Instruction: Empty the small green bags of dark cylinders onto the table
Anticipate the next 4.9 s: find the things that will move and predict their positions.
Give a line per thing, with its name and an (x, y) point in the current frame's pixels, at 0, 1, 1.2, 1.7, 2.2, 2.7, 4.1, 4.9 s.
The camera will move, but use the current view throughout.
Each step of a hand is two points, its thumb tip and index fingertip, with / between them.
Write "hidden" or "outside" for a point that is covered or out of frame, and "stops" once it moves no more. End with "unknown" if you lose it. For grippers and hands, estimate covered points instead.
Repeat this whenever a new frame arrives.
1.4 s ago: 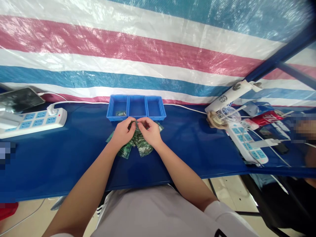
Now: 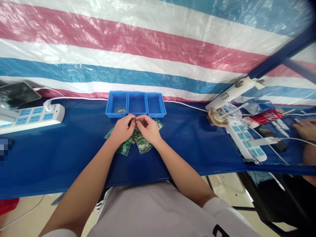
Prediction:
right hand: (137, 122)/(136, 120) (137, 122)/(135, 120) (137, 122)/(135, 119) (137, 123)/(136, 120) (140, 118)/(143, 111) (139, 117)/(143, 111) (143, 113)/(142, 113) (143, 113)/(146, 112)

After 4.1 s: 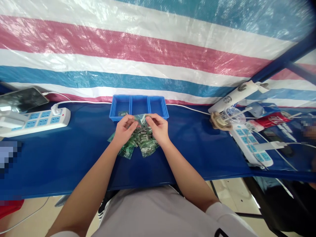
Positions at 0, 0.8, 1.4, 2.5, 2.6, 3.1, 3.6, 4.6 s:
small green plastic bag: (141, 119) (142, 121) (141, 120) (142, 122) (142, 122) (140, 122) (136, 113) (121, 113)
left hand: (139, 122)/(135, 122) (139, 123)/(138, 124) (142, 127)/(139, 115) (140, 122)/(139, 119) (141, 123)/(139, 123) (137, 120)/(136, 119) (132, 117)/(132, 113) (121, 115)/(122, 117)
right hand: (146, 117)/(145, 117) (146, 117)/(149, 116) (145, 119)/(148, 114) (145, 119)/(145, 115) (146, 118)/(145, 115) (146, 117)/(145, 116) (144, 121)/(143, 115) (138, 131)/(134, 128)

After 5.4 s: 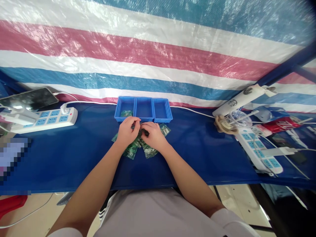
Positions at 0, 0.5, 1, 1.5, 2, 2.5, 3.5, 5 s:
small green plastic bag: (140, 127) (141, 126) (143, 123) (143, 122) (143, 123) (142, 123) (142, 124) (145, 117)
right hand: (144, 133)/(137, 130) (145, 127)/(141, 126) (146, 123)/(147, 117) (145, 124)/(146, 118) (146, 123)/(145, 120) (145, 123)/(145, 123) (147, 121)/(145, 123) (149, 121)/(147, 120)

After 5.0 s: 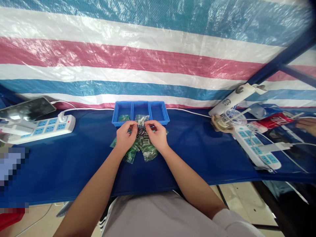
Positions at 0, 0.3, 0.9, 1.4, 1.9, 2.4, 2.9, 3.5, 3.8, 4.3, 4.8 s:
left hand: (135, 126)/(137, 125) (136, 126)/(135, 125) (135, 125)/(134, 118) (135, 124)/(136, 124) (135, 125)/(136, 123) (135, 125)/(137, 124) (137, 126)/(133, 120) (136, 125)/(135, 121) stops

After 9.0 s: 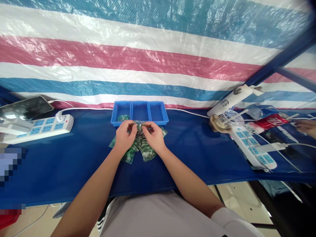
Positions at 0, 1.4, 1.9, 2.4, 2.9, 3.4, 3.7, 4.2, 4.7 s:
small green plastic bag: (139, 126) (142, 125) (140, 124) (140, 121) (140, 124) (141, 123) (141, 123) (123, 113) (123, 118)
left hand: (135, 125)/(135, 125) (138, 127)/(139, 125) (136, 126)/(136, 124) (137, 127)/(134, 130) (140, 130)/(135, 123) (137, 126)/(136, 125) (139, 127)/(137, 121) (122, 118)/(119, 118) (120, 120)/(123, 121)
right hand: (144, 127)/(143, 126) (146, 124)/(149, 120) (144, 125)/(144, 124) (148, 127)/(146, 126) (144, 126)/(144, 124) (141, 127)/(143, 122) (142, 127)/(144, 124) (145, 124)/(146, 120) (144, 126)/(144, 123)

